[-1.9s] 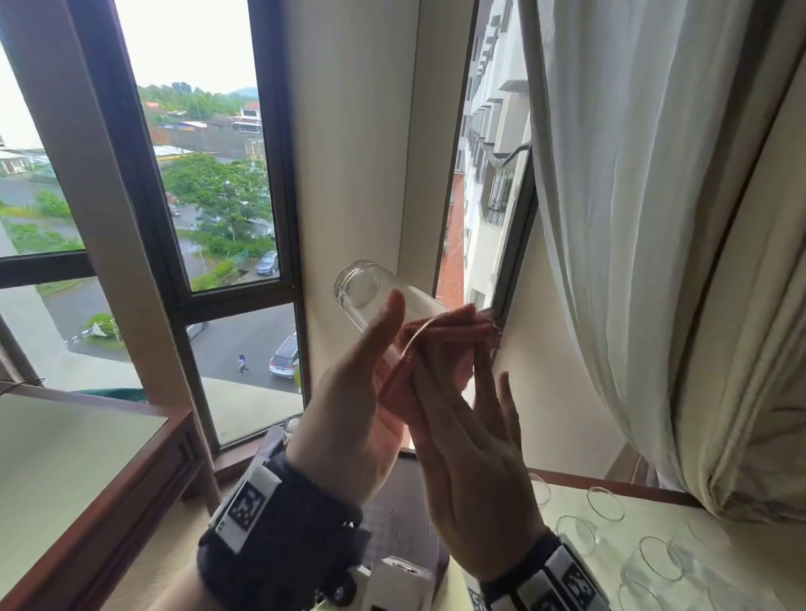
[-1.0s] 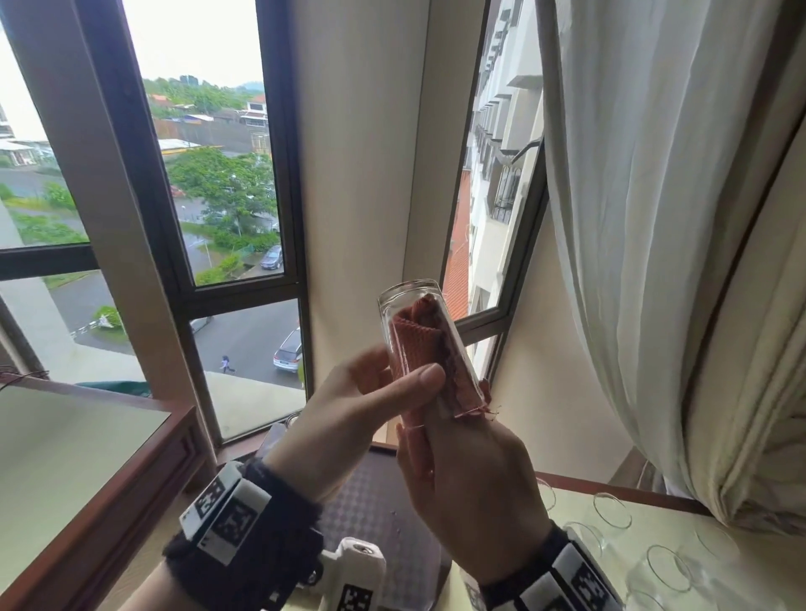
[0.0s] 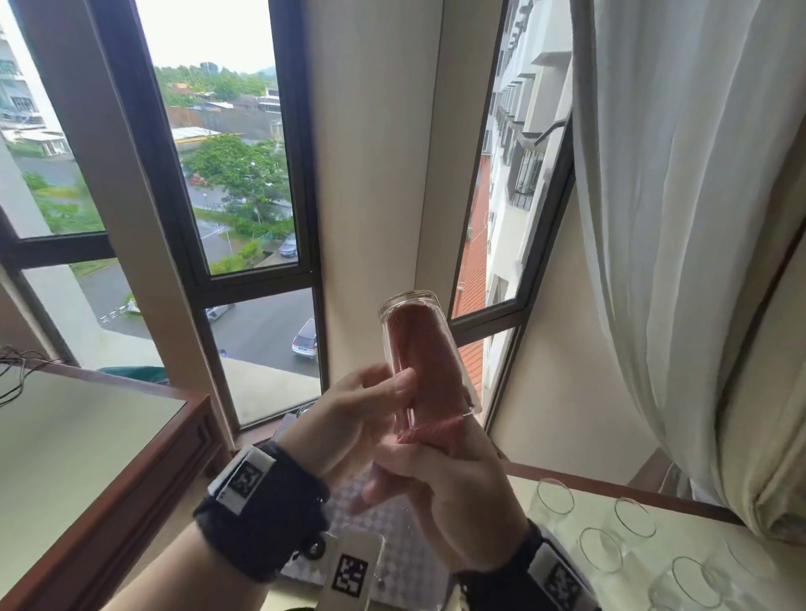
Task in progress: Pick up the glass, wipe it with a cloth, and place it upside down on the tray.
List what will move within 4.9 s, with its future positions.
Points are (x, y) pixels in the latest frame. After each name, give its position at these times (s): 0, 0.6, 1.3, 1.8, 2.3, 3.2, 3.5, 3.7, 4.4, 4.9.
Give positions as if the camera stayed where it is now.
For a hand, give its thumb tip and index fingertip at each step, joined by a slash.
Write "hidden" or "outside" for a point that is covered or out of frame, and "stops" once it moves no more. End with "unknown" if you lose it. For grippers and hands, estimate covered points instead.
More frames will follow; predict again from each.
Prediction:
clear drinking glass: (427, 359) (366, 344) (359, 335) (363, 340) (377, 350) (372, 362) (369, 369) (370, 358) (332, 360) (307, 374)
red cloth: (428, 377) (360, 364) (342, 350) (349, 350) (403, 370) (365, 380) (375, 380) (364, 379) (332, 373) (301, 382)
left hand: (429, 374)/(435, 388) (362, 347)/(380, 372) (346, 342)/(376, 358) (356, 350)/(385, 379) (335, 300)/(376, 355) (354, 328)/(383, 340) (372, 332)/(382, 355) (359, 328)/(380, 342) (309, 338)/(353, 333) (288, 350)/(327, 360)
right hand: (377, 449)/(373, 399) (333, 430)/(322, 383) (291, 442)/(278, 378) (315, 414)/(297, 371) (367, 399)/(390, 429) (318, 427)/(329, 387) (358, 449)/(359, 423) (341, 430)/(334, 380) (289, 438)/(293, 353) (256, 439)/(278, 367)

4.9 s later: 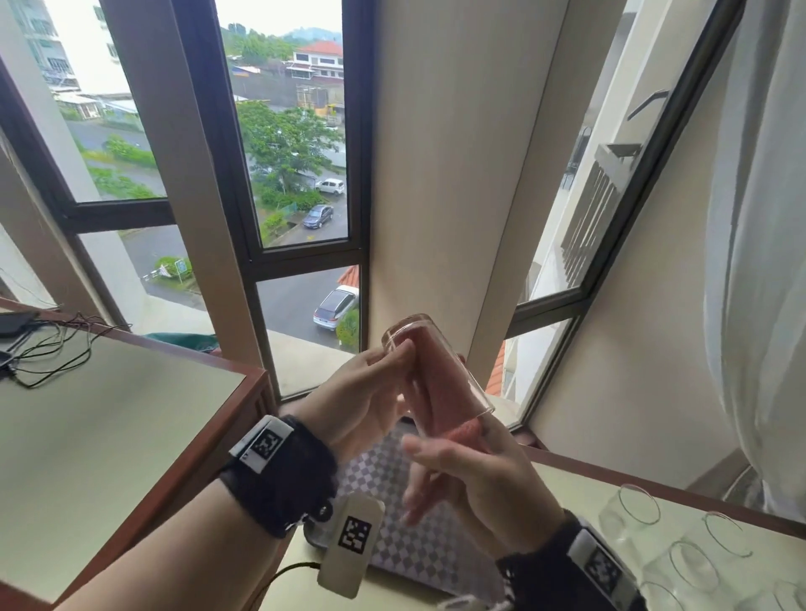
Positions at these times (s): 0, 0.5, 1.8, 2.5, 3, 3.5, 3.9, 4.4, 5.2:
clear drinking glass: (436, 375) (370, 398) (366, 435) stops
clear drinking glass: hidden hidden outside outside (796, 517) (728, 467) (699, 440) (705, 400) (663, 343)
red cloth: (443, 388) (441, 454) outside outside (782, 474) (738, 381) (688, 375) (698, 356) (638, 400)
left hand: (427, 351)/(446, 358) (370, 386)/(369, 371) (425, 458)/(381, 433) outside/(584, 601) (682, 441)/(678, 442) (658, 388)/(642, 409) (642, 376)/(636, 395) (644, 329)/(640, 362) (616, 288)/(615, 319)
right hand: (404, 451)/(410, 367) (438, 464)/(437, 454) outside outside (768, 501)/(777, 409) (719, 435)/(749, 341) (718, 407)/(709, 327) (727, 393)/(699, 315) (670, 462)/(632, 363)

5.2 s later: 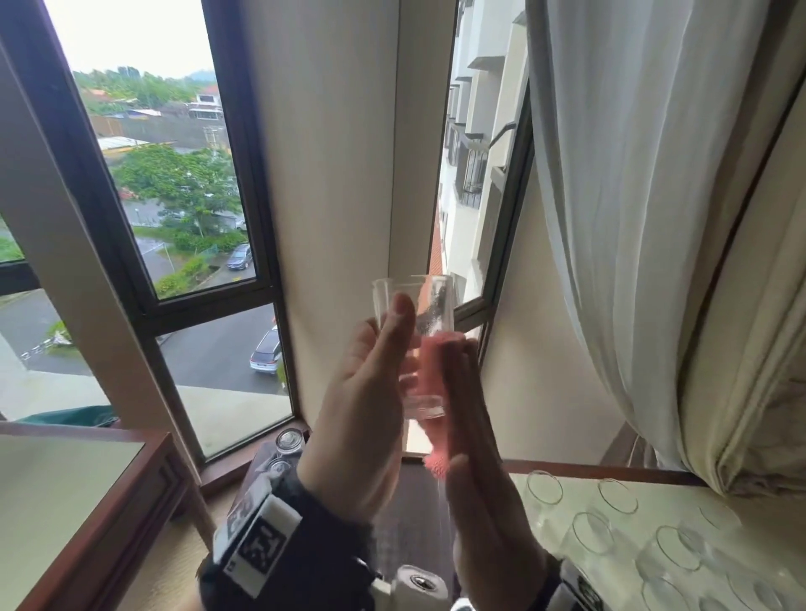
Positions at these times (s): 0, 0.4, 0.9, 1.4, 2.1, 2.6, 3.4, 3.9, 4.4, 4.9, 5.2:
clear drinking glass: (416, 346) (428, 349) (429, 338) (469, 372) (401, 329) (386, 321) (443, 344) (413, 333) (404, 324) (436, 356) (440, 346)
red cloth: (437, 397) (452, 349) (451, 342) (501, 320) (416, 351) (400, 365) (468, 368) (445, 401) (424, 388) (452, 318) (473, 365)
left hand: (408, 303)/(434, 327) (419, 312)/(453, 327) (420, 294)/(451, 312) (470, 332)/(477, 346) (382, 294)/(411, 307) (368, 287)/(405, 300) (414, 302)/(442, 312) (378, 289)/(411, 300) (362, 270)/(401, 299) (418, 319)/(472, 332) (418, 317)/(434, 312)
right hand: (455, 446)/(438, 364) (463, 401)/(453, 324) (475, 412)/(436, 331) (512, 364)/(457, 311) (441, 415)/(418, 337) (427, 426)/(394, 351) (486, 404)/(444, 368) (476, 455)/(422, 384) (452, 450)/(422, 372) (474, 381)/(441, 303) (496, 383)/(451, 331)

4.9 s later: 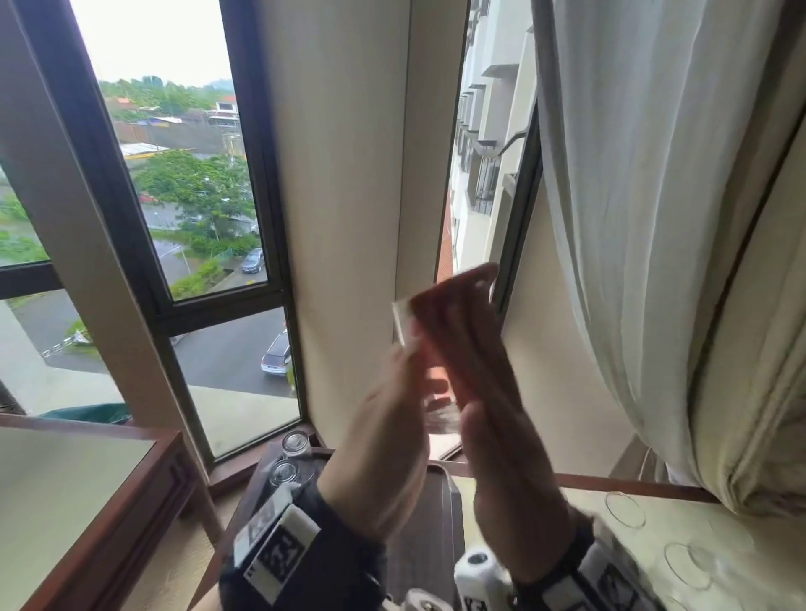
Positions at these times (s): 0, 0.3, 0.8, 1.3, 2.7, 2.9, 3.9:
clear drinking glass: (431, 363) (437, 353) (418, 351) (379, 326) hidden (440, 380) (417, 361)
red cloth: (448, 325) (470, 372) (446, 369) (422, 401) hidden (471, 339) (499, 358)
left hand: (418, 325)/(472, 339) (416, 324)/(434, 319) (394, 316)/(421, 323) (386, 285)/(394, 309) unknown
right hand: (468, 388)/(439, 310) (491, 390)/(450, 338) (468, 415)/(444, 342) (447, 447)/(419, 371) unknown

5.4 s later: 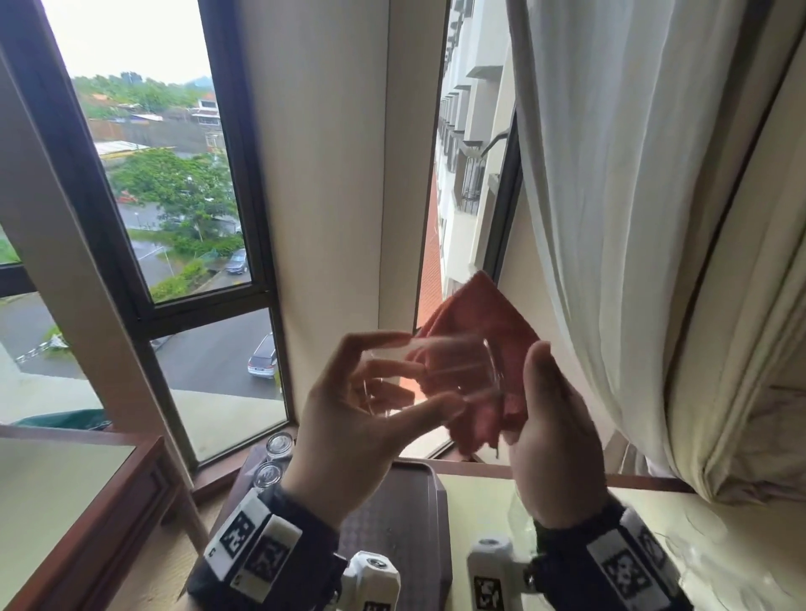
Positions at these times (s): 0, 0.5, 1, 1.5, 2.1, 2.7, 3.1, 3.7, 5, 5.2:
clear drinking glass: (433, 374) (432, 374) (446, 381) (392, 313) (390, 336) (428, 366) (416, 377) (427, 380) (452, 360) (437, 369)
red cloth: (482, 359) (473, 349) (483, 348) (435, 367) (420, 392) (434, 387) (417, 405) (428, 395) (477, 385) (454, 414)
left hand: (457, 413)/(409, 342) (460, 414)/(403, 343) (468, 388)/(453, 366) (366, 296)/(423, 318) (359, 306)/(424, 335) (423, 357)/(438, 377) (408, 368)/(432, 384) (426, 371)/(432, 391) (417, 367)/(437, 359) (419, 315)/(447, 363)
right hand: (519, 353)/(477, 376) (527, 339)/(470, 354) (492, 376)/(494, 303) (419, 440)/(424, 364) (389, 436)/(404, 391) (409, 442)/(401, 412) (380, 474)/(369, 473) (393, 472)/(402, 455) (456, 398)/(454, 439) (423, 439)/(418, 401)

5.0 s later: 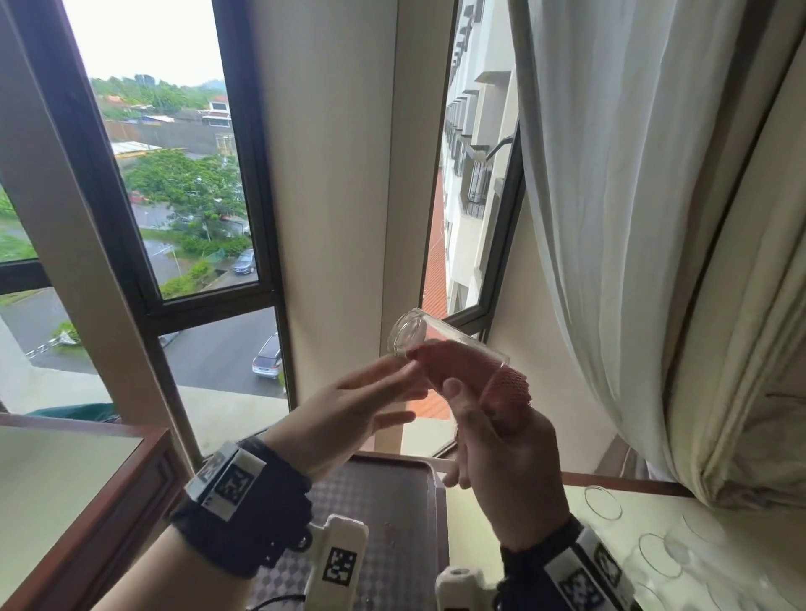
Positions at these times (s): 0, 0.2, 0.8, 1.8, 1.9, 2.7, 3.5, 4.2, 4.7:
clear drinking glass: (450, 354) (435, 362) (434, 371) (434, 372) (437, 370) (446, 392) (459, 384) (474, 390) (473, 432)
red cloth: (472, 378) (450, 406) (441, 394) (441, 409) (451, 406) (448, 408) (465, 404) (481, 412) (470, 448)
left hand: (416, 360)/(436, 354) (418, 310)/(445, 358) (421, 344)/(433, 358) (421, 335)/(437, 344) (420, 333)/(439, 333) (446, 366)/(449, 358) (452, 346)/(460, 368) (436, 374)/(453, 365) (482, 384)/(466, 404)
right hand: (452, 390)/(450, 430) (421, 429)/(416, 393) (399, 448)/(401, 461) (458, 427)/(401, 379) (487, 382)/(413, 361) (417, 468)/(431, 444) (430, 471)/(429, 480) (516, 408)/(472, 430) (433, 500)/(451, 504)

